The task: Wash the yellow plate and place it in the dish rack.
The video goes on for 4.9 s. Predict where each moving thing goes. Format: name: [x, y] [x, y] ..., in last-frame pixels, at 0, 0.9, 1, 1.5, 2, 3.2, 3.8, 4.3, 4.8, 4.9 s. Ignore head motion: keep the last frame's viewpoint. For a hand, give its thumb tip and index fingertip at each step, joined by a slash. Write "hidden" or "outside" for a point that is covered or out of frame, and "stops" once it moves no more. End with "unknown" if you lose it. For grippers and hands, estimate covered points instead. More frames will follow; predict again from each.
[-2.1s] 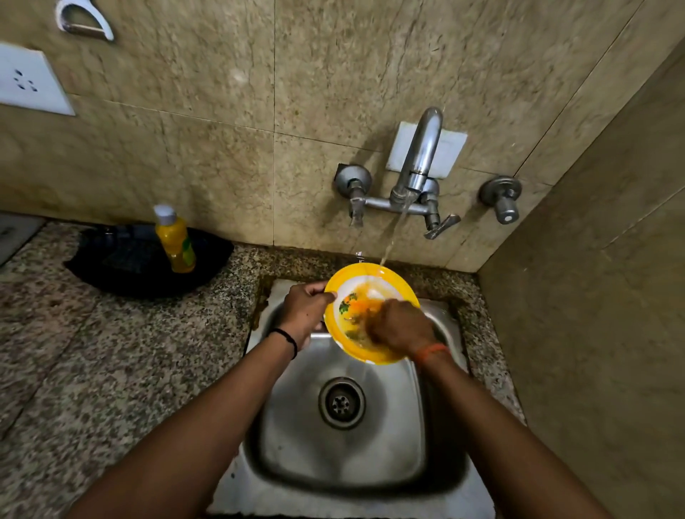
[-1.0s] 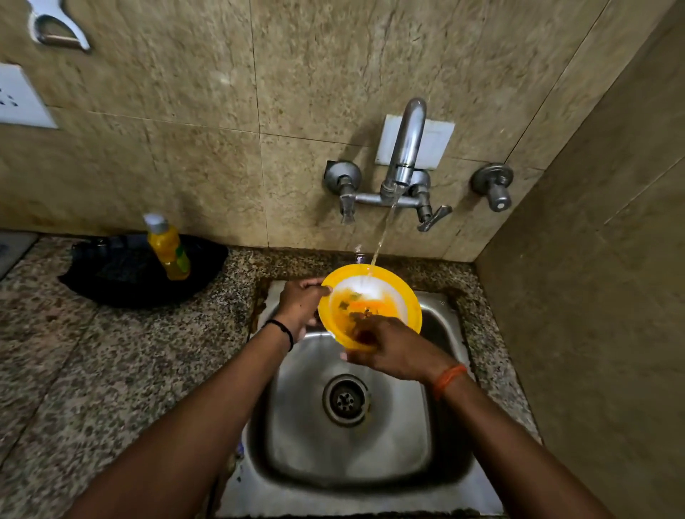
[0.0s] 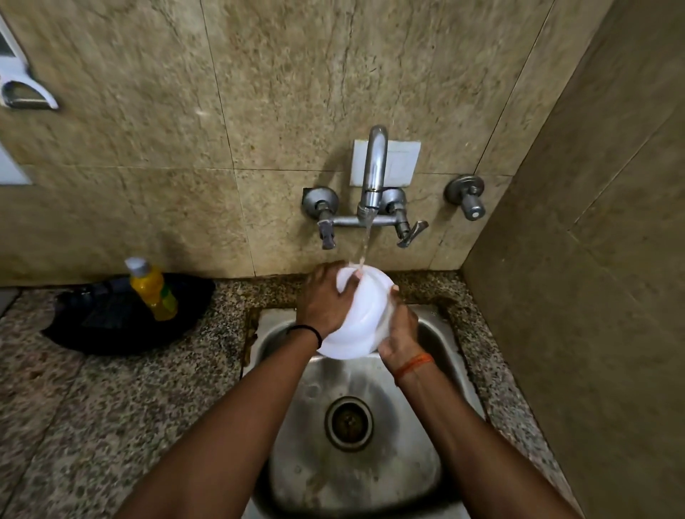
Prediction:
yellow-rimmed deep plate: [359, 311] [370, 311] [370, 318] [363, 312] [346, 282] [369, 308] [361, 290] [367, 317] [387, 308] [377, 311]
left hand: [355, 275]/[348, 270] [343, 304]/[357, 280] [359, 300]/[362, 292] [338, 303]/[338, 309] [333, 304]/[338, 301] [365, 286]/[364, 285] [365, 279]/[352, 281] [366, 305]/[365, 299] [388, 295]/[387, 284] [386, 292]/[383, 289]
right hand: [389, 287]/[376, 293] [397, 284]/[383, 289] [393, 285]/[379, 288] [356, 259]/[349, 253] [361, 280]/[372, 253] [392, 347]/[396, 291] [408, 225]/[392, 237] [340, 249]/[341, 269] [394, 246]/[396, 249] [392, 239]/[388, 243]

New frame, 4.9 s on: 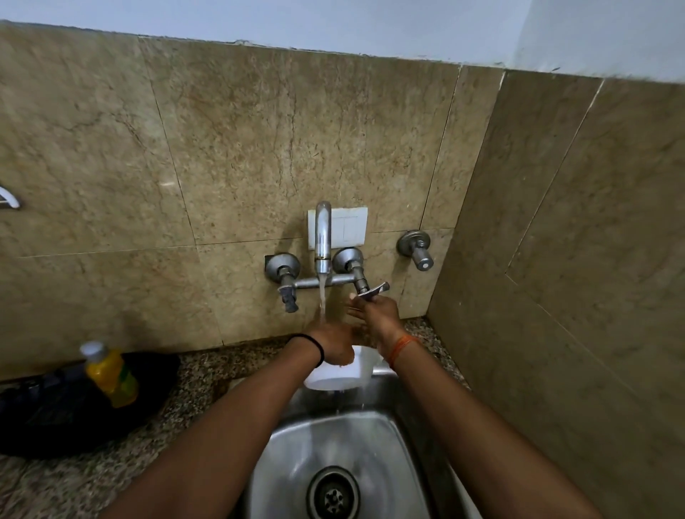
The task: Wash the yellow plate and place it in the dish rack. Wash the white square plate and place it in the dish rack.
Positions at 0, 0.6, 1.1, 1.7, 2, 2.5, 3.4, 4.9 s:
yellow-rimmed deep plate: [344, 369] [325, 375] [304, 400] outside outside outside outside outside
left hand: [350, 349]/[348, 345] [321, 346]/[319, 348] [271, 374]/[279, 376] outside outside outside outside outside
right hand: [351, 296]/[348, 300] [360, 302]/[369, 296] [343, 393]/[321, 356] [149, 443]/[86, 415] outside outside outside [144, 515]/[142, 498]

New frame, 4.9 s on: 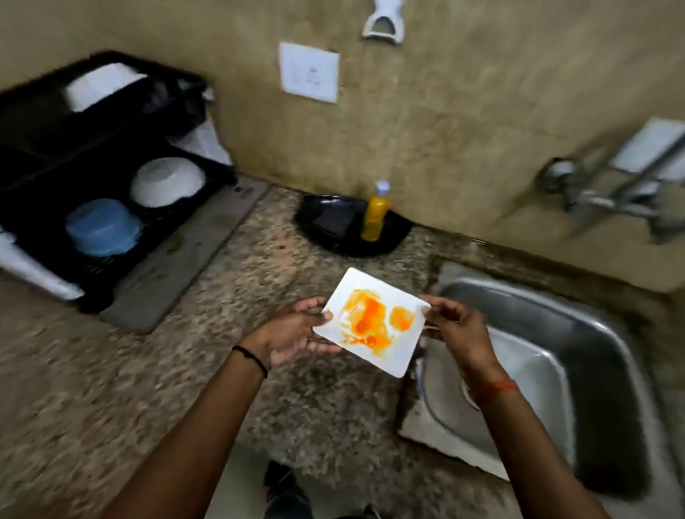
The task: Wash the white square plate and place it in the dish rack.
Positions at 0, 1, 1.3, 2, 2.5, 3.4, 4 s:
white square plate: [371, 321] [552, 308] [557, 311] [550, 301] [551, 312] [544, 320] [533, 313]
chrome tap lever handle: [666, 229] [667, 231] [682, 230] stops
left hand: [333, 315]/[340, 308] [536, 303]/[548, 297] [541, 305]/[552, 298] [534, 301]/[543, 296] [537, 309]/[541, 303] [524, 315]/[530, 313] [519, 309]/[524, 306]
right hand: [424, 312]/[420, 301] [647, 230]/[628, 241] [669, 221]/[641, 246] [560, 326]/[553, 301] [561, 360]/[555, 323] [556, 355]/[532, 321] [557, 325]/[550, 296]

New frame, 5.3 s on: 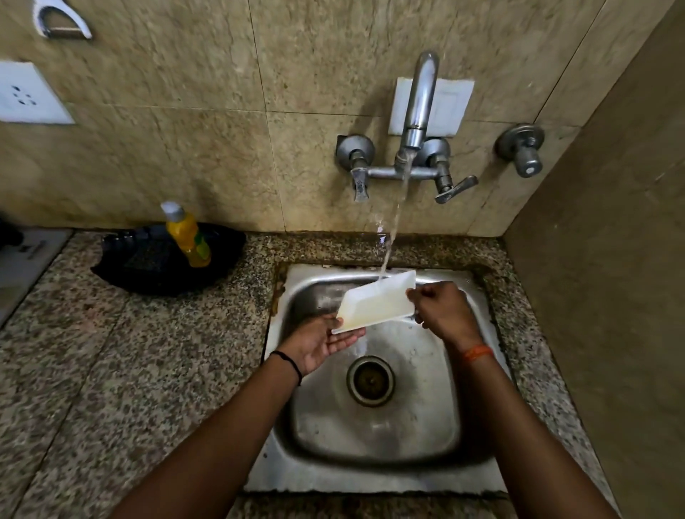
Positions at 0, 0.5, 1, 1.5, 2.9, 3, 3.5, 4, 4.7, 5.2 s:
white square plate: [376, 303] [387, 279] [371, 288] [368, 295] [399, 290] [401, 287] [404, 282] [382, 303] [400, 284] [387, 275]
left hand: [343, 325]/[351, 316] [350, 306]/[351, 280] [341, 292]/[339, 261] [355, 281]/[357, 281] [392, 281]/[391, 281] [398, 270]/[396, 267] [390, 262]/[389, 257] [375, 279]/[378, 259] [391, 261]/[393, 254] [371, 256]/[381, 248]
right hand: [408, 291]/[409, 310] [420, 297]/[418, 298] [401, 301]/[394, 294] [380, 277]/[376, 259] [433, 225]/[442, 215] [436, 193]/[436, 197] [451, 191]/[430, 192] [356, 228]/[344, 224] [443, 188]/[445, 193] [421, 227]/[421, 251]

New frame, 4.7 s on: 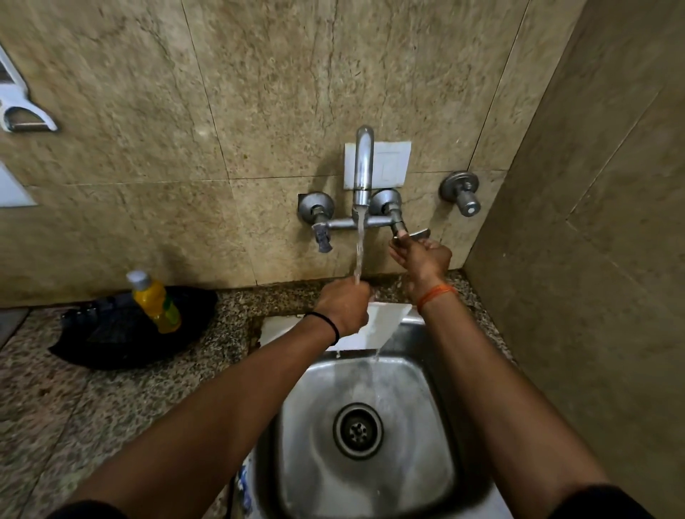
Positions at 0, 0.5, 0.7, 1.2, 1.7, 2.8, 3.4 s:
white square plate: [370, 326] [356, 320] [340, 331] [108, 349] outside outside outside
left hand: [359, 305]/[361, 298] [340, 303]/[349, 293] [310, 322]/[328, 314] [41, 365]/[63, 340] outside outside outside
right hand: [397, 233]/[400, 237] [382, 270]/[387, 293] [367, 300]/[360, 317] [160, 336]/[148, 327] outside outside outside

